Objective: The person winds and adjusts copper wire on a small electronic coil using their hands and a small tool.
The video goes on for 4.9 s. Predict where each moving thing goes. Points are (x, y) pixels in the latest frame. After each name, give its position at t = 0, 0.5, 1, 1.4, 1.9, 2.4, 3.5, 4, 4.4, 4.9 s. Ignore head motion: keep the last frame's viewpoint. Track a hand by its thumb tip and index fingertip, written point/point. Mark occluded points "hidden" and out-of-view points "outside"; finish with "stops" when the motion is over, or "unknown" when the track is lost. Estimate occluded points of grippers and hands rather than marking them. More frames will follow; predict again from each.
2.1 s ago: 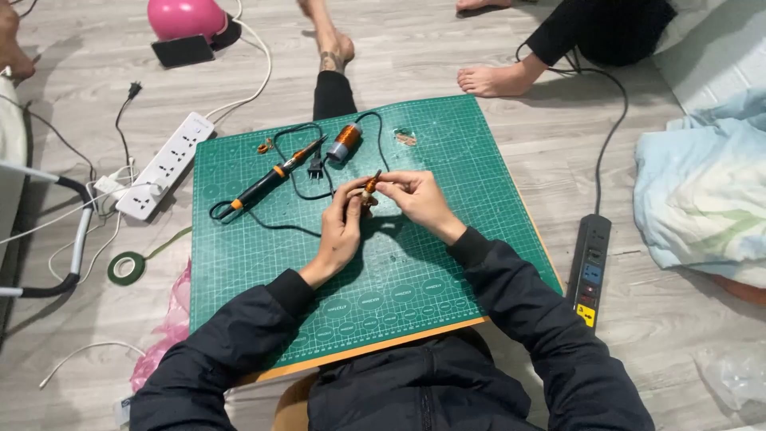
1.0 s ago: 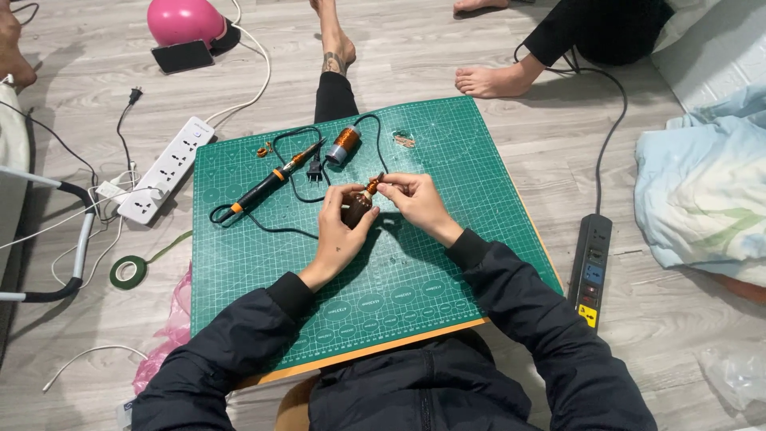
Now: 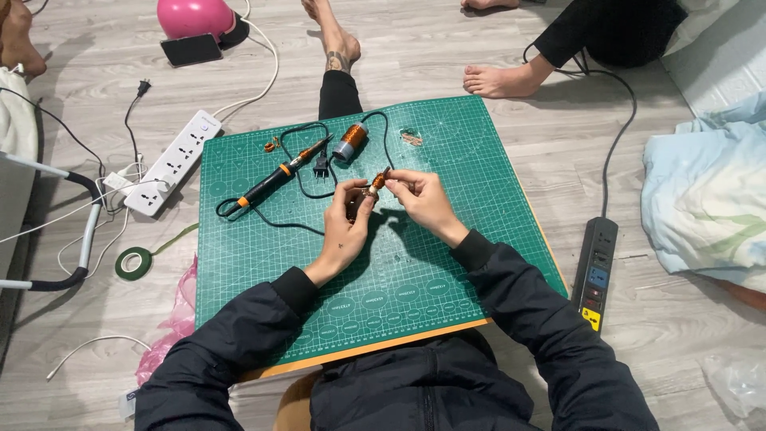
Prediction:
right hand: (390, 184)/(380, 175) (388, 182)/(382, 176) (388, 184)/(380, 178) (389, 184)/(377, 176) (391, 181)/(380, 177) (390, 182)/(379, 176) (382, 191)/(375, 185) (378, 194)/(370, 188) (384, 189)/(377, 184) (382, 187)/(372, 178)

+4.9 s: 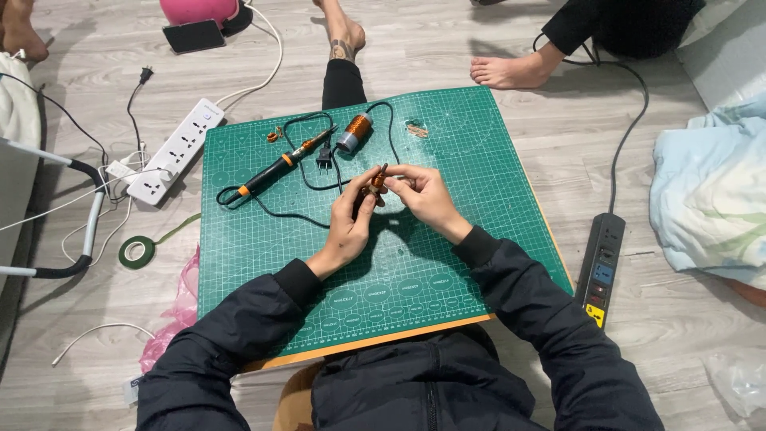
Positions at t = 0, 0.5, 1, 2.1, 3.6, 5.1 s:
right hand: (387, 179)/(377, 170) (388, 179)/(381, 169) (389, 178)/(381, 172) (390, 177)/(381, 171) (388, 177)/(379, 168) (424, 163)/(395, 140)

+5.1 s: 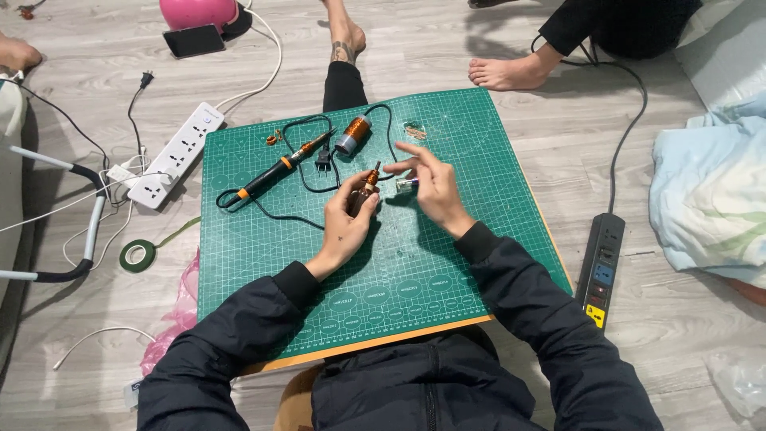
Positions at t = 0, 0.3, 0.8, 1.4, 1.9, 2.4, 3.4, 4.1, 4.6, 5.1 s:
pink lighter with a metal top: (409, 184) (408, 183) (410, 177) (398, 193) (397, 195) hidden hidden hidden (400, 194) (400, 195)
left hand: (375, 195)/(372, 170) (376, 195)/(373, 171) (378, 196)/(376, 173) (379, 196)/(375, 172) (378, 201)/(377, 174) (387, 207)/(373, 181) (388, 204)/(376, 173) (394, 210)/(376, 174) (382, 206)/(379, 174) (383, 209)/(377, 172)
right hand: (421, 164)/(392, 142) (408, 167)/(388, 149) (385, 178)/(378, 169) (384, 180)/(381, 171) (382, 183)/(378, 176) (383, 193)/(379, 181) (385, 189)/(380, 176) stops

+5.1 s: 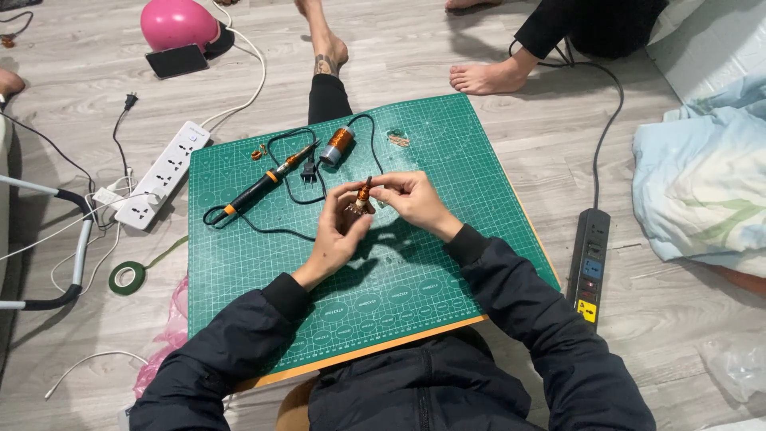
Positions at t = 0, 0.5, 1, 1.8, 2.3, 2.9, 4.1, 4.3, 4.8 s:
left hand: (369, 216)/(361, 180) (375, 211)/(363, 187) (373, 210)/(362, 181) (371, 210)/(361, 183) (363, 203)/(365, 179) stops

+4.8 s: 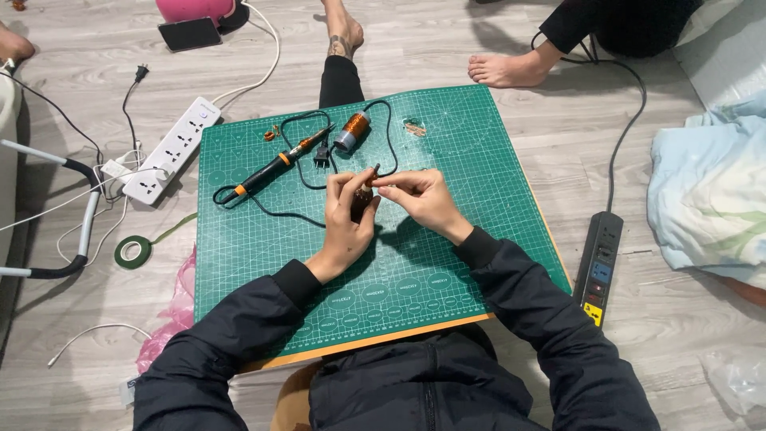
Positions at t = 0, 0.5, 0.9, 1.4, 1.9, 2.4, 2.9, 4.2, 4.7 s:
right hand: (380, 192)/(374, 184) (381, 186)/(370, 177) (383, 180)/(378, 173) (384, 178)/(373, 167) stops

